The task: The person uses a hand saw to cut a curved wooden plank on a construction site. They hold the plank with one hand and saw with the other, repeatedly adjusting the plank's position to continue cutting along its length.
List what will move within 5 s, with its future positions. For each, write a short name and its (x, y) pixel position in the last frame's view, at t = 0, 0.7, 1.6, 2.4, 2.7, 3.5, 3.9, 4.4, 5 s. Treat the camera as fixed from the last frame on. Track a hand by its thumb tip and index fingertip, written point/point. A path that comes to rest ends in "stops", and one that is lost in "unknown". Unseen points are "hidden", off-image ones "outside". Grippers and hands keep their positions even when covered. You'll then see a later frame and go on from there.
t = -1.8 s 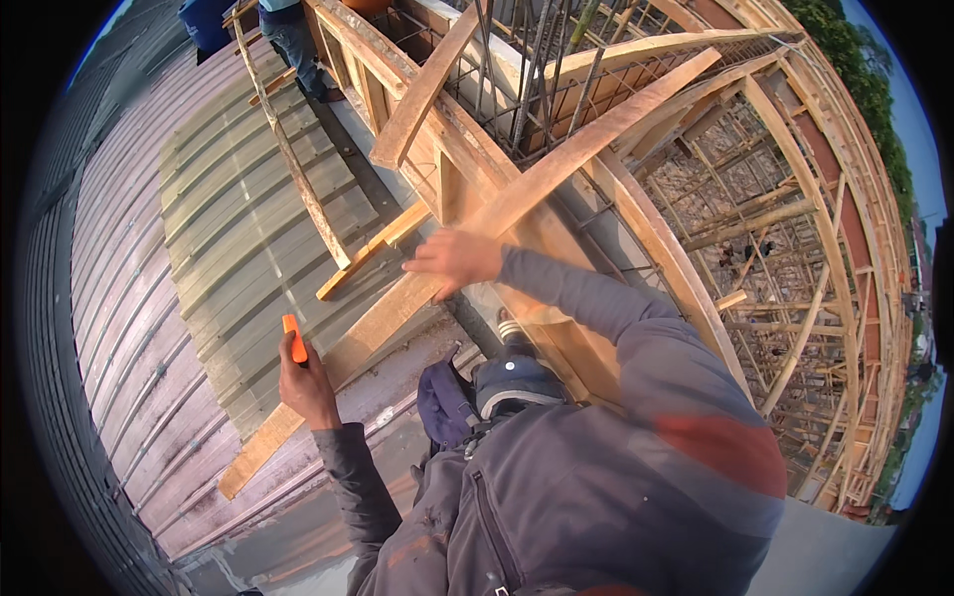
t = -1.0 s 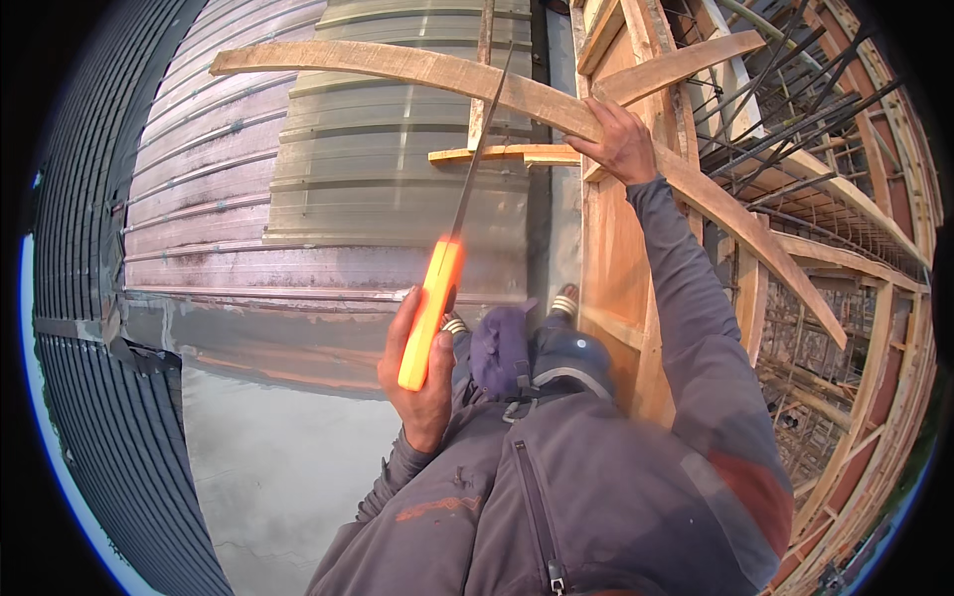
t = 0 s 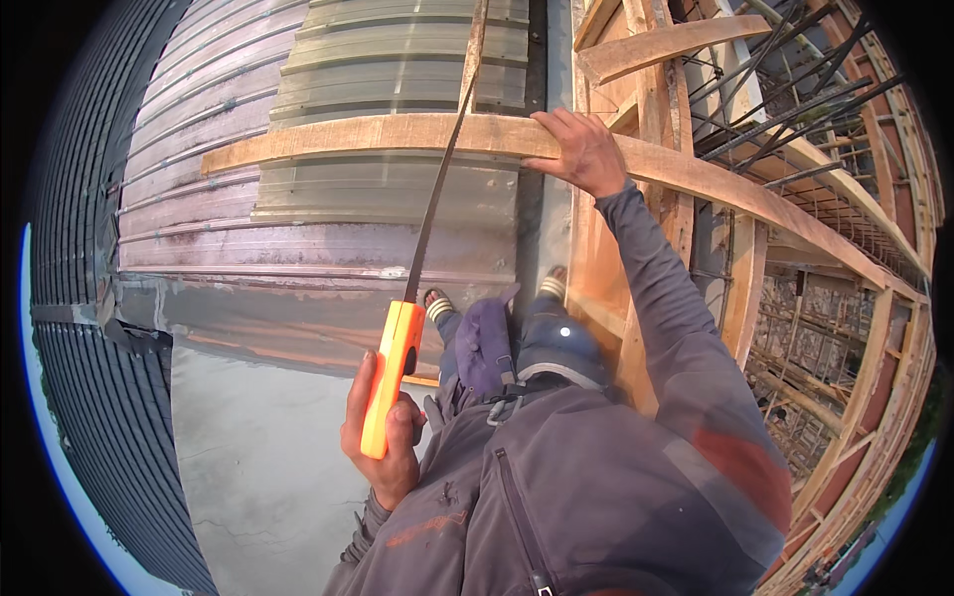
hand saw with orange handle: (405, 310) (444, 316) (450, 275) (435, 263) (455, 232) (471, 160) (476, 164) (460, 204) (454, 239)
left hand: (396, 401)/(363, 352) (436, 402)/(404, 357) (442, 368)/(419, 320) (430, 331)/(409, 278) (438, 296)/(426, 255) (462, 208)/(455, 187) (467, 204)/(459, 183) (437, 259)/(432, 226) (443, 274)/(438, 236)
right hand: (529, 164)/(538, 116) (525, 151)/(507, 106) (529, 151)/(508, 105) (543, 149)/(565, 114) (542, 169)/(557, 132) (538, 170)/(554, 131) (540, 177)/(556, 145) (544, 173)/(557, 134) (544, 175)/(560, 136)

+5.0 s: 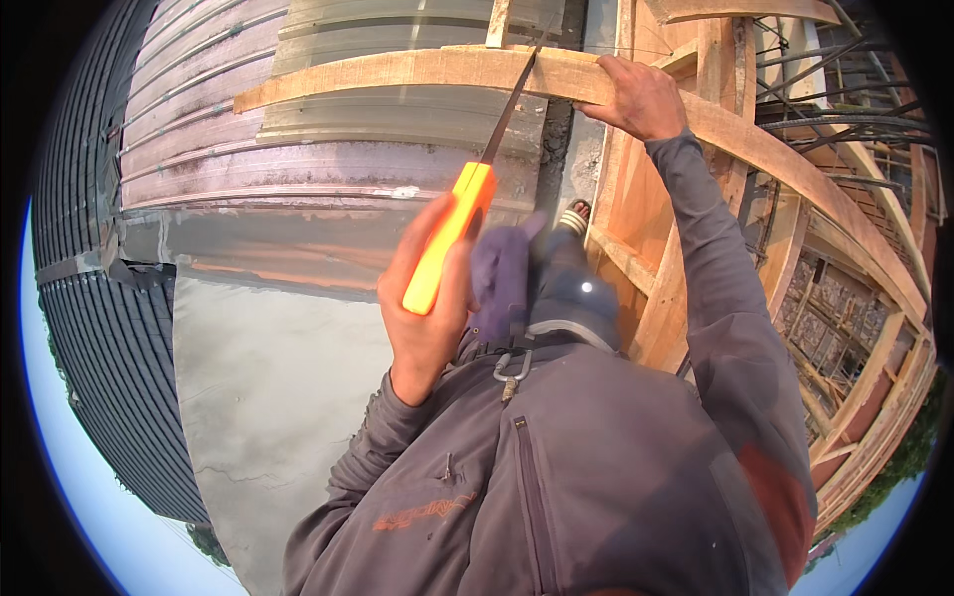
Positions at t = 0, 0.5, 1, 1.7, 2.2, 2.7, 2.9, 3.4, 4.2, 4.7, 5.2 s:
hand saw with orange handle: (477, 174) (498, 95) (500, 65) (457, 205) (472, 168) (491, 95) (498, 127) (467, 203) (497, 133) (479, 177) (466, 204)
long wooden plank: (644, 98) (637, 90) (633, 78) (649, 105) (644, 96) (644, 85) (647, 89) (649, 90) (647, 88) (650, 87) (657, 79)
left hand: (463, 215)/(458, 170) (488, 142)/(479, 114) (498, 108)/(493, 87) (461, 244)/(449, 199) (474, 193)/(466, 156) (478, 159)/(467, 128) (492, 180)/(476, 139) (454, 245)/(447, 200) (490, 198)/(474, 160) (481, 229)/(464, 185) (481, 246)/(461, 195)
right hand: (581, 107)/(602, 66) (577, 98)/(598, 60) (575, 88)/(599, 54) (585, 112)/(605, 69) (587, 101)/(604, 63) (580, 92)/(601, 53) (582, 96)/(606, 58) (584, 95)/(611, 59) (586, 100)/(603, 58) (589, 94)/(607, 55) (597, 81)/(619, 44)

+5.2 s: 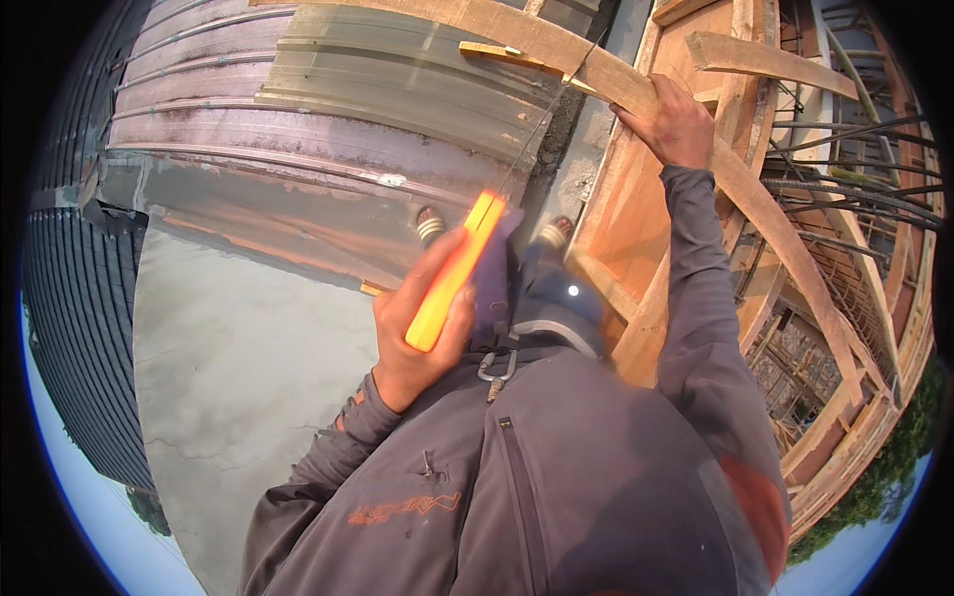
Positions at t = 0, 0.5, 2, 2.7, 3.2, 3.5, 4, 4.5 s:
hand saw with orange handle: (487, 206) (479, 201) (486, 313) (552, 138) (553, 133) (543, 120) (561, 115) (552, 148)
long wooden plank: (678, 119) (643, 119) (606, 118) (603, 113) (599, 104) (587, 111) (599, 98) (603, 101)
left hand: (494, 251)/(484, 196) (450, 278)/(443, 221) (483, 404)/(458, 335) (542, 220)/(524, 166) (543, 206)/(526, 154) (539, 193)/(522, 147) (558, 174)/(542, 123) (539, 228)/(528, 166)
right hand: (620, 109)/(650, 79) (595, 111)/(630, 82) (483, 77)/(451, 51) (480, 68)/(451, 50) (486, 60)/(457, 41) (471, 76)/(441, 57) (484, 46)/(456, 25) (488, 54)/(460, 33)

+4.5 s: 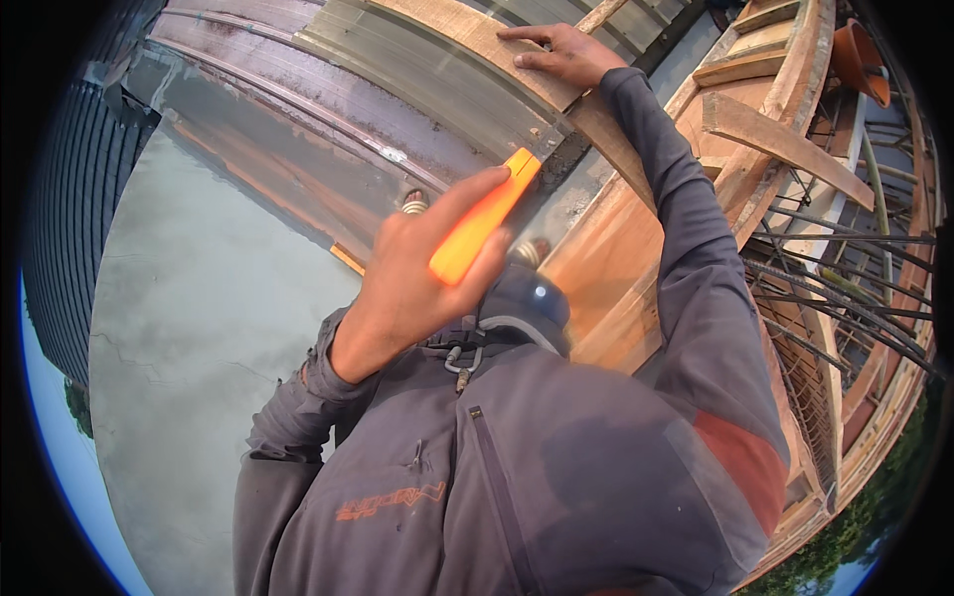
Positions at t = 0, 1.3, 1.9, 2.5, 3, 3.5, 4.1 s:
hand saw with orange handle: (520, 165) (399, 224) (119, 206) (380, 113) outside (274, 2) (387, 9)
long wooden plank: (614, 143) (712, 281) stops
short sawn-off wooden plank: hidden (561, 104) (539, 122) outside (347, 8) (220, 13) outside
left hand: (483, 235)/(492, 176) (341, 330)/(355, 234) (91, 340)/(94, 255) (358, 75)/(365, 82) outside (234, 54)/(240, 29) (337, 37)/(336, 24)
right hand: (513, 63)/(495, 36) (559, 87)/(546, 92) (556, 88)/(550, 99) (548, 38)/(527, 19) (476, 54)/(449, 15) (526, 125)/(535, 87) (522, 126)/(521, 103)

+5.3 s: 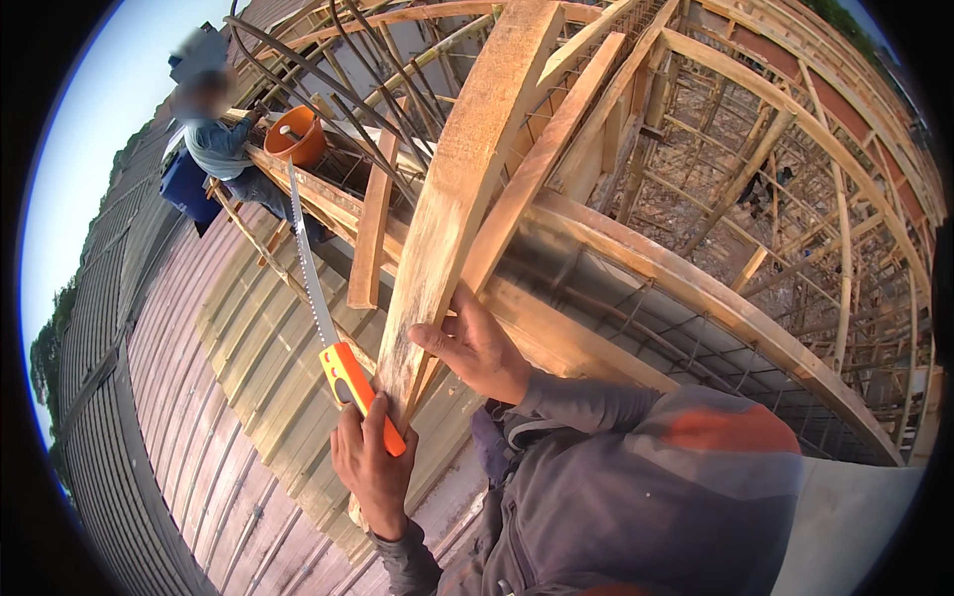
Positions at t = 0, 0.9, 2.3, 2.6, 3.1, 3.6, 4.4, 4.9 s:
hand saw with orange handle: (337, 353) (339, 432) (382, 410) (387, 409) (383, 405) (253, 407) (710, 165) (711, 176)
long wooden plank: (522, 186) (522, 186) (522, 186) (522, 186) (522, 186) (522, 186) (575, 103) (575, 115)
short sawn-off wooden plank: (447, 223) (498, 246) (470, 278) (469, 280) (474, 279) (476, 266) (511, 177) (499, 222)
left hand: (397, 430)/(378, 398) (377, 449)/(362, 447) (396, 410)/(386, 409) (396, 408)/(386, 406) (397, 410)/(387, 407) (357, 415)/(301, 410) (544, 172)/(515, 134) (541, 199)/(520, 159)
right hand: (412, 331)/(411, 283) (510, 203)/(508, 204) (436, 395)/(397, 367) (431, 401)/(395, 375) (432, 402)/(396, 376) (419, 462)/(348, 372) (721, 206)/(723, 188) (729, 216)/(728, 200)

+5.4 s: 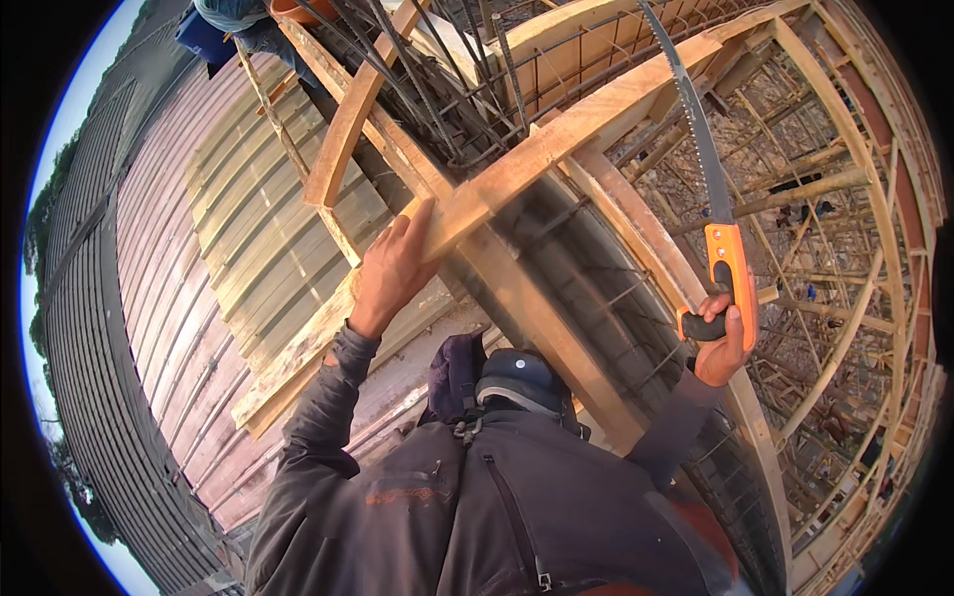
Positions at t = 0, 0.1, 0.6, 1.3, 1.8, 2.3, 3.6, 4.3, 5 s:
hand saw with orange handle: (723, 235) (700, 250) (676, 331) (629, 293) (643, 290) (621, 256) (601, 96) (603, 100) (604, 105)
long wooden plank: (549, 146) (530, 162) (528, 165) (514, 170) (515, 173) (509, 168) (475, 202) stops
short sawn-off wooden plank: (362, 291) (355, 300) (355, 302) (355, 307) (359, 300) (355, 294) (334, 272) (338, 104) (347, 66)
left hand: (436, 261)/(429, 200) (434, 265)/(427, 202) (439, 266)/(430, 202) (437, 266)/(426, 201) (439, 261)/(434, 197) (437, 261)/(434, 196) (426, 263)/(445, 212) (312, 145)/(340, 145) (321, 109)/(347, 88)
right hand: (736, 309)/(746, 267) (727, 319)/(732, 273) (703, 389)/(709, 344) (657, 342)/(659, 309) (671, 329)/(673, 296) (665, 311)/(665, 277) (571, 131)/(577, 118) (575, 140)/(579, 125) (572, 148)/(581, 137)

